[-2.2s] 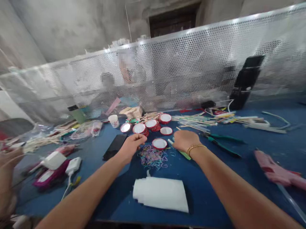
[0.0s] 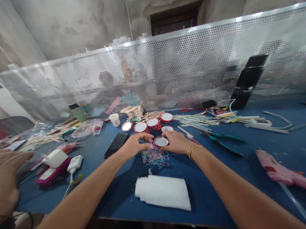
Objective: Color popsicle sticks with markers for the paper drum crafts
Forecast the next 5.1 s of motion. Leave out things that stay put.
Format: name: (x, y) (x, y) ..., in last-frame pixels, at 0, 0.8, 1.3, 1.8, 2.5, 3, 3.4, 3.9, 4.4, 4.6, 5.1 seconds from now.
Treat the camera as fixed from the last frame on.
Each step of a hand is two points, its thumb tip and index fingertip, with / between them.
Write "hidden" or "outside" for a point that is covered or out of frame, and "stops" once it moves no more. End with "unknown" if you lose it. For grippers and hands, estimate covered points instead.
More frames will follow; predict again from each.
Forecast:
red-rimmed white round lid: (161, 142) (154, 138) (152, 140) (152, 141) (152, 133) (154, 130) (155, 130) (158, 127) (157, 127) (155, 129) (152, 134)
small rubber band: (152, 142) (147, 139) (150, 140) (151, 141) (152, 133) (154, 131) (154, 131) hidden hidden hidden hidden
left hand: (154, 147)/(153, 141) (152, 148)/(150, 136) (155, 150)/(152, 136) (153, 151)/(151, 136) (154, 141)/(152, 131) (152, 137)/(149, 131) (153, 138)/(152, 130) (154, 139)/(151, 132) (154, 139)/(150, 128) (150, 135)/(148, 129) (149, 131)/(148, 128)
right hand: (161, 149)/(163, 138) (156, 146)/(154, 132) (156, 148)/(154, 134) (155, 148)/(153, 136) (155, 140)/(156, 129) (157, 137)/(160, 127) (157, 137)/(160, 128) (159, 133)/(163, 124) (158, 134)/(164, 126) (158, 135)/(162, 128) (155, 141)/(155, 129)

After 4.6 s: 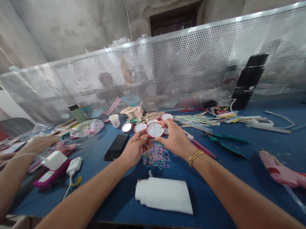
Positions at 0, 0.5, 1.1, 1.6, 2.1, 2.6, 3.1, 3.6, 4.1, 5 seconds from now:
red-rimmed white round lid: (155, 130) (152, 135) (161, 134) (160, 135) (159, 135) (158, 135) (161, 137) (164, 139) stops
small rubber band: hidden hidden hidden hidden hidden hidden (149, 143) (150, 143) (152, 143) (155, 141)
left hand: (150, 136)/(148, 130) (149, 133)/(148, 129) (142, 141)/(145, 134) (153, 147)/(150, 148) (152, 143)/(148, 149) (152, 145)/(151, 147) (152, 141)/(148, 142) (152, 142)/(148, 143) (156, 144)/(149, 144) (155, 143)/(153, 148)
right hand: (158, 137)/(162, 129) (155, 142)/(155, 130) (164, 140)/(160, 125) (163, 141)/(158, 126) (161, 141)/(157, 121) (161, 141)/(158, 122) (164, 142)/(160, 125) (167, 146)/(163, 132) (155, 142)/(153, 141) (158, 137)/(159, 139)

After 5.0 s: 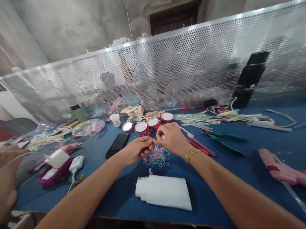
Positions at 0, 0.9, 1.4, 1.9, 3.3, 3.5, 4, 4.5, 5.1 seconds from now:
red-rimmed white round lid: (163, 137) (164, 140) (165, 140) (158, 136) (154, 139) (153, 139) (156, 143) stops
left hand: (155, 141)/(153, 146) (156, 147)/(155, 136) (150, 136)/(154, 137) (153, 145)/(151, 130) (155, 150)/(154, 133) (155, 150)/(154, 133) (156, 154)/(155, 136) (156, 153)/(154, 134) (155, 153)/(153, 138)
right hand: (158, 135)/(159, 138) (168, 142)/(167, 134) (165, 144)/(164, 132) (159, 144)/(156, 125) (153, 147)/(152, 129) (152, 148)/(152, 130) (156, 152)/(153, 137) (158, 149)/(154, 136) (159, 150)/(154, 136)

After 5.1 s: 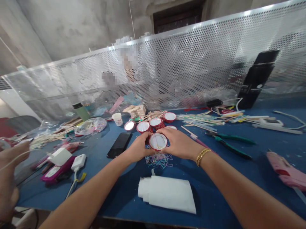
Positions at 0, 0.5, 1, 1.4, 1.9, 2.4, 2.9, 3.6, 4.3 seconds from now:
red-rimmed white round lid: (158, 141) (156, 141) (156, 140) (157, 138) (159, 138) (161, 137) (161, 138) (159, 135) (160, 138)
small rubber band: (157, 141) (155, 141) (155, 140) (156, 138) (153, 134) hidden hidden hidden hidden
left hand: (157, 153)/(155, 138) (152, 148)/(154, 138) (152, 141)/(149, 139) (147, 132)/(145, 130) (150, 134)/(150, 134) (155, 142)/(155, 132) (157, 146)/(157, 133) (153, 136)/(154, 131) (154, 138)/(155, 135)
right hand: (162, 150)/(157, 136) (160, 151)/(154, 134) (160, 151)/(154, 133) (161, 149)/(155, 131) (162, 146)/(156, 130) (162, 146)/(159, 131) (163, 147)/(158, 133) (159, 141)/(156, 130) (160, 131)/(159, 139)

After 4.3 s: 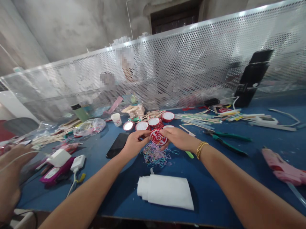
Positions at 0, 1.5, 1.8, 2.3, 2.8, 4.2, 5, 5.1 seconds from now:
red-rimmed white round lid: (158, 137) (159, 140) (157, 141) (153, 132) (154, 134) (159, 128) (155, 133) (155, 134)
left hand: (152, 138)/(153, 135) (155, 146)/(154, 142) (152, 138)/(154, 137) (149, 132)/(150, 126) (151, 135)/(149, 127) (155, 140)/(155, 141) (149, 134)/(149, 133) (149, 135)/(148, 134)
right hand: (158, 131)/(158, 139) (158, 132)/(161, 141) (157, 136)/(161, 143) (155, 138)/(150, 132) (161, 137)/(153, 124) (165, 127)/(165, 125) (160, 131)/(160, 129) (159, 131)/(159, 129)

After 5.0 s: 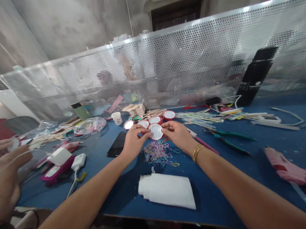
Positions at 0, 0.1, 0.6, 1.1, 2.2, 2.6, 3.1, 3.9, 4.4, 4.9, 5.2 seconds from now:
red-rimmed white round lid: (156, 132) (156, 132) (157, 132) (160, 129) (158, 132) (154, 151) (156, 150) (164, 153) (155, 146) (160, 128) (157, 131)
small rubber band: hidden hidden (150, 132) (150, 129) (150, 132) (152, 135) (154, 138) (153, 136) (146, 130) (151, 135) (150, 133)
left hand: (150, 133)/(150, 132) (150, 133)/(149, 133) (151, 132)/(147, 136) (145, 126)/(141, 129) (150, 133)/(146, 131) (154, 136)/(150, 131) (154, 137)/(149, 134) (148, 132)/(141, 138) (151, 131)/(150, 123) (159, 142)/(155, 122) (156, 141)/(153, 123)
right hand: (161, 130)/(161, 128) (160, 130)/(161, 128) (163, 130)/(162, 129) (167, 129)/(167, 127) (163, 131)/(164, 130) (153, 143)/(151, 137) (154, 142)/(155, 140) (157, 144)/(159, 143) (154, 137)/(154, 136) (165, 123)/(162, 121) (161, 125)/(157, 124)

